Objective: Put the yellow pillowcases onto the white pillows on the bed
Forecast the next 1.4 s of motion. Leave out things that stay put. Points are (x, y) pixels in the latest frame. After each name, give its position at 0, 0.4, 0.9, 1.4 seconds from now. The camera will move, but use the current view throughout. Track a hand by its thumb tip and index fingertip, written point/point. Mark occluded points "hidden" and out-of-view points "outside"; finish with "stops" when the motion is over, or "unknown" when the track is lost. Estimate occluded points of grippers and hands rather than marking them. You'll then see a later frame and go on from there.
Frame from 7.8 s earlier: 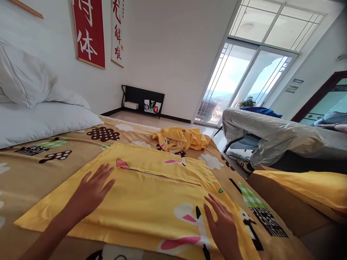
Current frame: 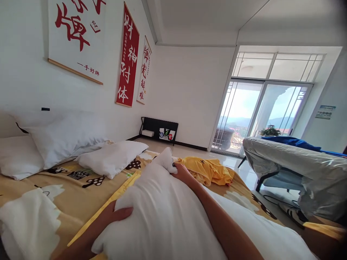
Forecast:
white pillow: (184, 220) (215, 229) (231, 234) (238, 244)
left hand: (133, 205)/(138, 202) (149, 191)/(148, 191) unknown
right hand: (171, 173)/(169, 170) (171, 182)/(167, 183) (145, 212)/(159, 185) (154, 203)/(162, 183)

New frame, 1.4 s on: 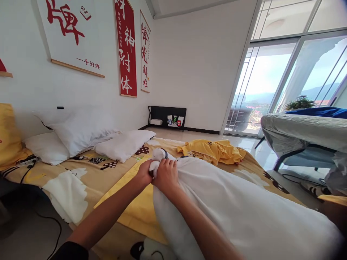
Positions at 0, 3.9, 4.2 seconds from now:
yellow pillowcase with rabbit print: (138, 202) (144, 193) (146, 193)
white pillow: (233, 209) (216, 197) (214, 196)
left hand: (157, 161)/(155, 162) (169, 170)/(173, 170) (170, 168)/(172, 167)
right hand: (156, 179)/(164, 162) (181, 208)/(171, 194) (170, 202)/(169, 201)

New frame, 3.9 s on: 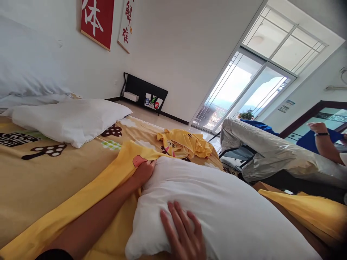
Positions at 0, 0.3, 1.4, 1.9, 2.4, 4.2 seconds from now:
yellow pillowcase with rabbit print: (111, 199) (115, 198) hidden (168, 246) outside (144, 255)
white pillow: (211, 209) (213, 210) (260, 228) (259, 210) (268, 239) (241, 222)
right hand: (173, 230)/(161, 212) (165, 233)/(159, 227) (168, 203)/(160, 199) (173, 169)/(166, 166) (168, 216)/(162, 198) (196, 235)/(184, 222)

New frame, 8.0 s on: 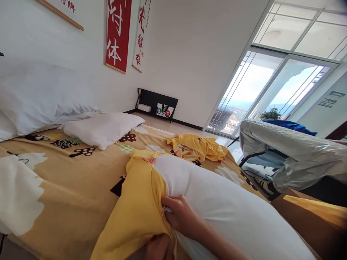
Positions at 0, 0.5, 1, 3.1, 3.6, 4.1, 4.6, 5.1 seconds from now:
yellow pillowcase with rabbit print: (138, 206) (141, 206) (149, 202) (144, 191) (138, 193) (131, 194) (132, 175) (132, 175)
white pillow: (222, 209) (226, 214) (240, 224) hidden hidden (210, 211) (277, 220) (287, 232)
right hand: (170, 215)/(164, 216) (188, 223)/(177, 215) (178, 213)/(190, 222) unknown

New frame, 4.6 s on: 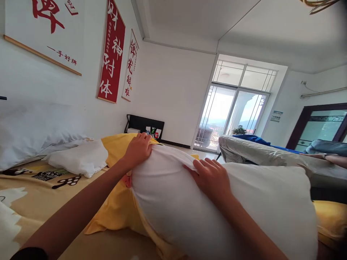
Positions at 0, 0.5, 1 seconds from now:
yellow pillowcase with rabbit print: (119, 191) (119, 192) (131, 176)
white pillow: (217, 206) (223, 213) (211, 205)
left hand: (149, 145)/(150, 141) (146, 148)/(146, 151) (166, 163)/(168, 163)
right hand: (188, 166)/(196, 172) (181, 182)/(184, 164) (186, 176)/(185, 163)

